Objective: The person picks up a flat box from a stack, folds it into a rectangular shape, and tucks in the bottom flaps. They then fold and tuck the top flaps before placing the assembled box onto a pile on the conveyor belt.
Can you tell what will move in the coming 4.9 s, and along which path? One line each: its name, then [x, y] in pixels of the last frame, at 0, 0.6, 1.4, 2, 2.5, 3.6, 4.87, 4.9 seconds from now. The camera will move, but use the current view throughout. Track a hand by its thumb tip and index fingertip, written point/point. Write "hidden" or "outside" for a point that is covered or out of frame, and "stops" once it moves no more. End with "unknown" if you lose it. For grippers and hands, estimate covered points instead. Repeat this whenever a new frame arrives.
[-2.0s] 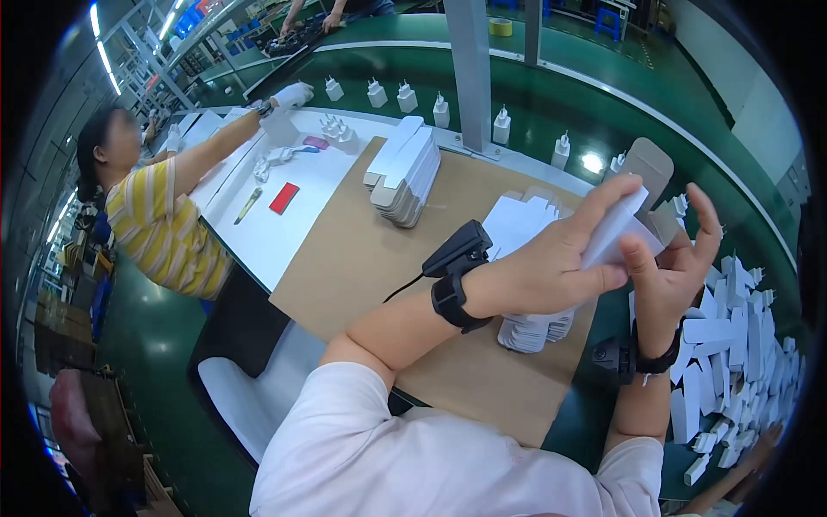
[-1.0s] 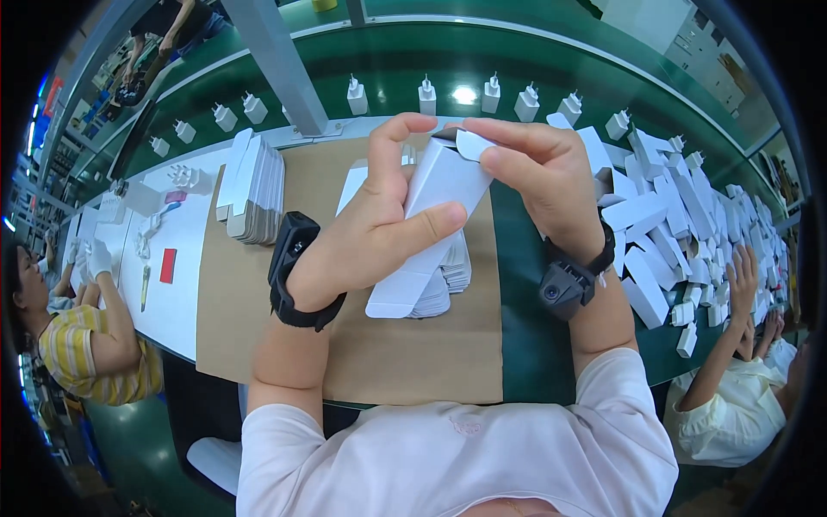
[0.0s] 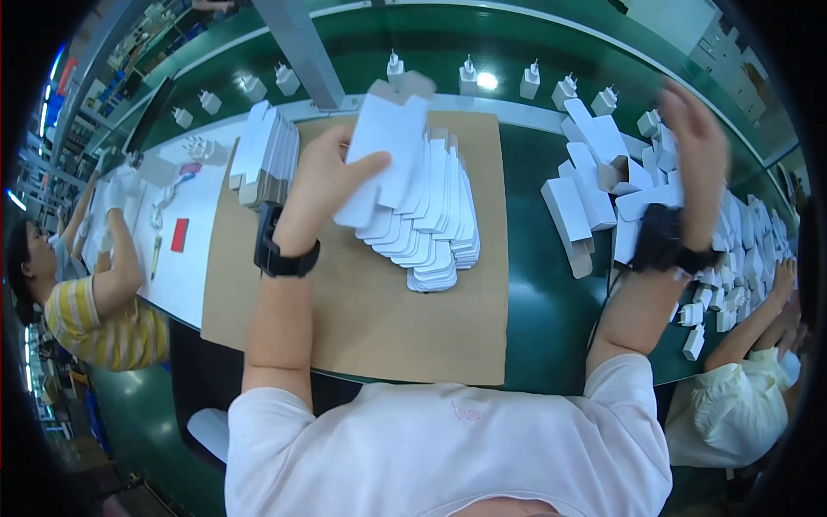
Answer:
white cardboard box: [385, 149] [466, 136] [434, 188] [429, 186] hidden hidden hidden hidden
white cardboard box: hidden hidden hidden hidden [388, 183] [443, 184] [429, 200] [429, 201]
left hand: [379, 162]/[363, 149] [483, 182]/[450, 114] [463, 169]/[432, 103] [453, 154]/[423, 103] [378, 179]/[355, 148] [465, 183]/[433, 111] [457, 195]/[421, 116] [457, 200]/[423, 118]
right hand: [658, 97]/[657, 78] [470, 145]/[511, 144] [489, 125]/[465, 109] [482, 146]/[468, 104] [720, 120]/[724, 113] [461, 145]/[466, 124] [485, 145]/[468, 116] [487, 145]/[470, 117]

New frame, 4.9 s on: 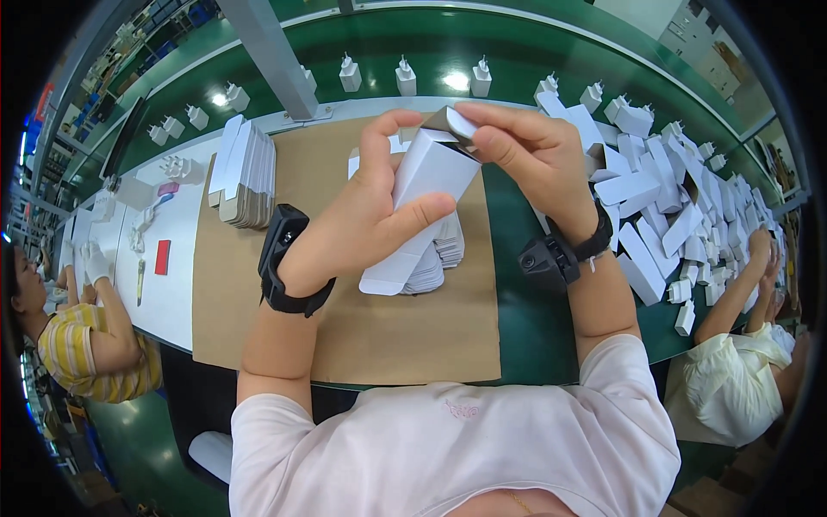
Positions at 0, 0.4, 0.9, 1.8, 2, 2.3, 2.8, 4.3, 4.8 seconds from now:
white cardboard box: hidden hidden [389, 188] [426, 180] [458, 184] [435, 198] [423, 205] [640, 221] [640, 221]
white cardboard box: hidden hidden hidden hidden hidden hidden hidden [390, 185] [428, 169]
left hand: [448, 197]/[410, 118] [445, 184]/[406, 106] [368, 175]/[342, 159] [445, 197]/[418, 149] [464, 186]/[414, 108] [446, 165]/[429, 123] [450, 186]/[409, 121] [382, 182]/[365, 160] [459, 196]/[424, 144]
right hand: [475, 142]/[457, 116] [461, 155]/[442, 141] [676, 111]/[683, 107] [434, 165]/[467, 158] [449, 158]/[487, 153] [465, 142]/[441, 135] [468, 150]/[443, 131] [461, 162]/[459, 130] [446, 171]/[473, 163]

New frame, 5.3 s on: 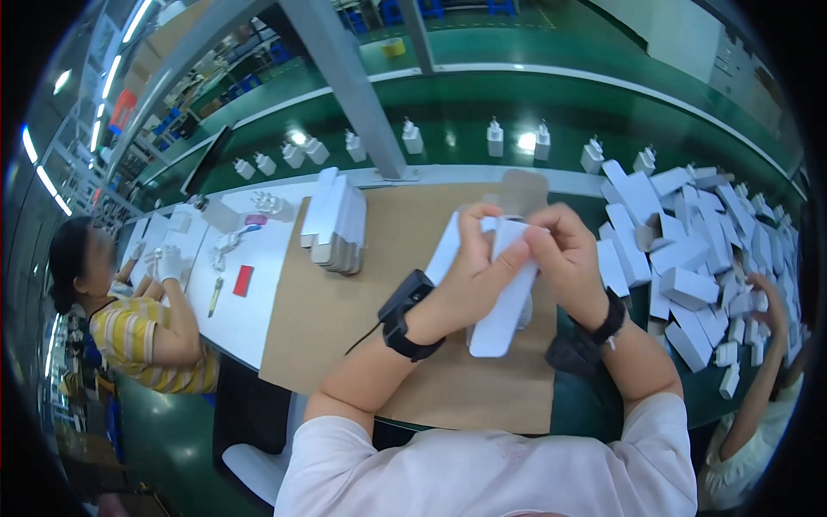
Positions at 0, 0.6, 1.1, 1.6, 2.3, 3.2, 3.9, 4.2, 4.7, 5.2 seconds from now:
white cardboard box: hidden hidden hidden [460, 247] [460, 247] [465, 252] [534, 185] [510, 205] [517, 225] [514, 232]
left hand: [523, 247]/[506, 215] [527, 264]/[495, 199] [528, 261]/[497, 202] [190, 447]/[162, 400] [467, 207]/[430, 186] [459, 264]/[444, 255] [545, 221]/[515, 188] [539, 220]/[512, 142] [535, 204]/[504, 151] [538, 232]/[506, 155]
right hand: [538, 230]/[533, 223] [538, 229]/[523, 209] [530, 240]/[517, 234] [741, 185]/[745, 181] [573, 220]/[570, 192] [560, 223]/[559, 190] [531, 204]/[563, 189] [526, 186]/[550, 152] [552, 188]/[537, 169] [560, 187]/[543, 165]

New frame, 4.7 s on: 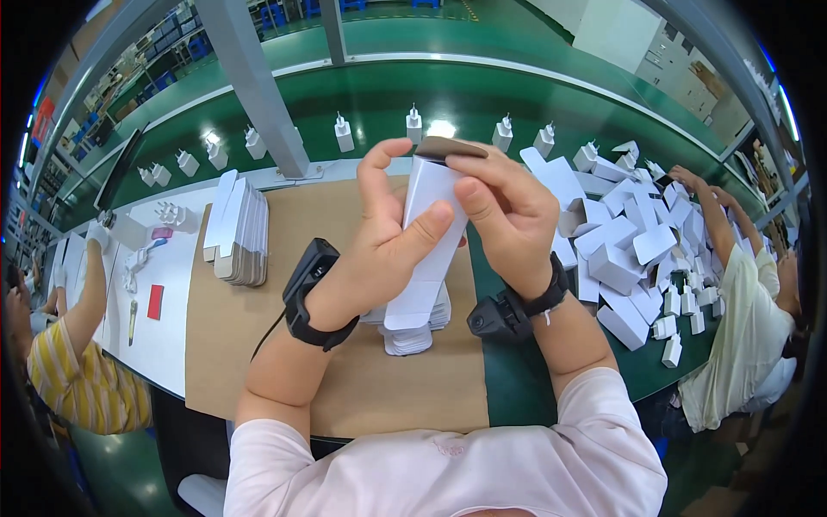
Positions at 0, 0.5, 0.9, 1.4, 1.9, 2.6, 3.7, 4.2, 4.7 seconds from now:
white cardboard box: [426, 235] [424, 242] [480, 208] hidden hidden hidden hidden hidden hidden
white cardboard box: hidden hidden hidden [364, 251] [447, 202] [434, 245] [503, 180] hidden hidden
white cardboard box: hidden hidden hidden hidden hidden hidden hidden [364, 251] [446, 223]
left hand: [447, 204]/[411, 145] [452, 235]/[414, 150] [420, 216]/[392, 152] [351, 254]/[339, 245] [444, 231]/[427, 219] [451, 213]/[425, 167] [391, 224]/[367, 181] [368, 238]/[357, 224] [422, 216]/[410, 219]
right hand: [467, 185]/[450, 164] [476, 183]/[456, 160] [545, 155]/[544, 126] [579, 149]/[586, 132] [441, 220]/[457, 189] [462, 199]/[456, 190] [553, 152]/[557, 129] [544, 159]/[547, 143] [446, 217]/[468, 185]

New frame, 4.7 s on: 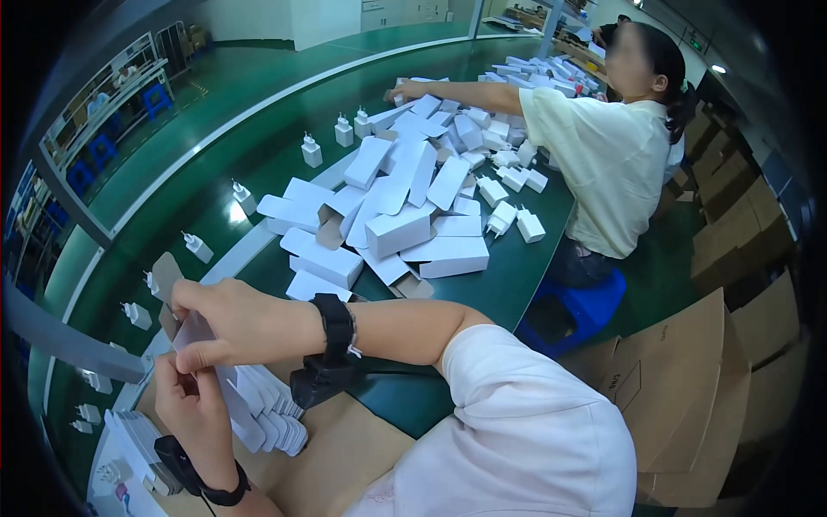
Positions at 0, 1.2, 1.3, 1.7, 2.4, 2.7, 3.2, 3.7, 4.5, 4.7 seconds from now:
white cardboard box: [207, 355] [219, 375] [218, 377] [208, 385] hidden hidden hidden hidden hidden hidden
white cardboard box: hidden hidden hidden hidden [235, 398] [236, 399] [232, 403] [235, 397] [238, 410] [251, 413]
left hand: [196, 360]/[192, 369] [225, 369]/[169, 316] [228, 369]/[169, 315] [209, 365]/[157, 319] [220, 393]/[200, 376] [218, 389]/[200, 370] [214, 393]/[206, 396] [214, 389]/[202, 377] [207, 390]/[197, 387] [213, 391]/[199, 374]
right hand: [186, 366]/[192, 317] [202, 323]/[184, 316] [205, 317]/[184, 310] [193, 340]/[172, 327] [233, 215]/[230, 191] [218, 292]/[210, 269] [225, 331]/[208, 307] [231, 349]/[218, 341] [225, 369]/[221, 361] [225, 366]/[230, 362]

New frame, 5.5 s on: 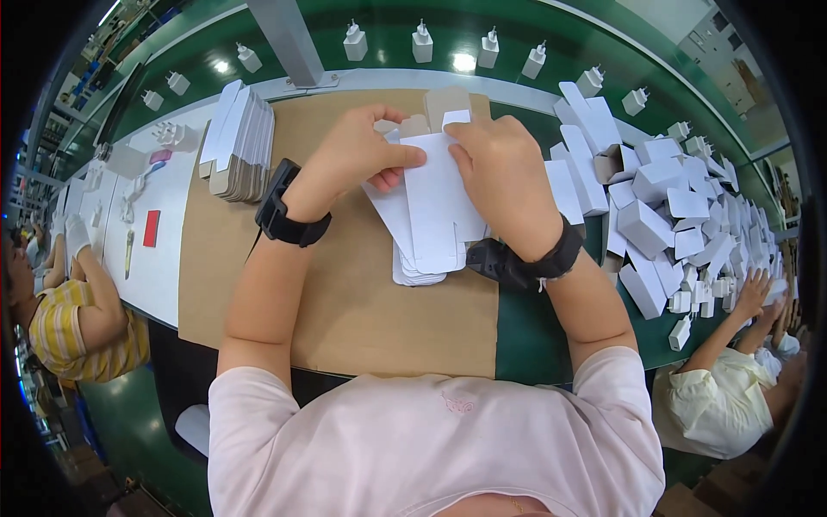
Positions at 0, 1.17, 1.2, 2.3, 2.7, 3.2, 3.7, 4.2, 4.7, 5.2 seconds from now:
white cardboard box: [439, 194] [461, 171] [458, 168] [448, 139] [454, 169] [436, 182] [426, 180] [422, 182] [673, 182] hidden
flat white box blank: hidden [462, 267] [474, 257] [497, 217] [506, 200] stops
flat white box blank: [392, 213] [392, 213] [392, 213] [392, 213] [392, 213] [392, 213] [392, 213] [392, 213] [392, 213] [410, 190]
left hand: [421, 157]/[401, 127] [416, 110]/[431, 136] [415, 107]/[430, 133] [443, 170]/[435, 153] [478, 179]/[434, 85] [455, 141]/[429, 85] [458, 180]/[425, 78] [459, 178]/[421, 79] [447, 177]/[434, 100] [391, 165]/[368, 99]
right hand: [462, 151]/[455, 127] [494, 106]/[490, 73] [495, 104]/[489, 74] [445, 160]/[454, 113] [474, 134]/[497, 135] [481, 123]/[467, 104] [495, 133]/[457, 93] [488, 122]/[458, 98] [715, 134]/[706, 111] [505, 164]/[504, 115]

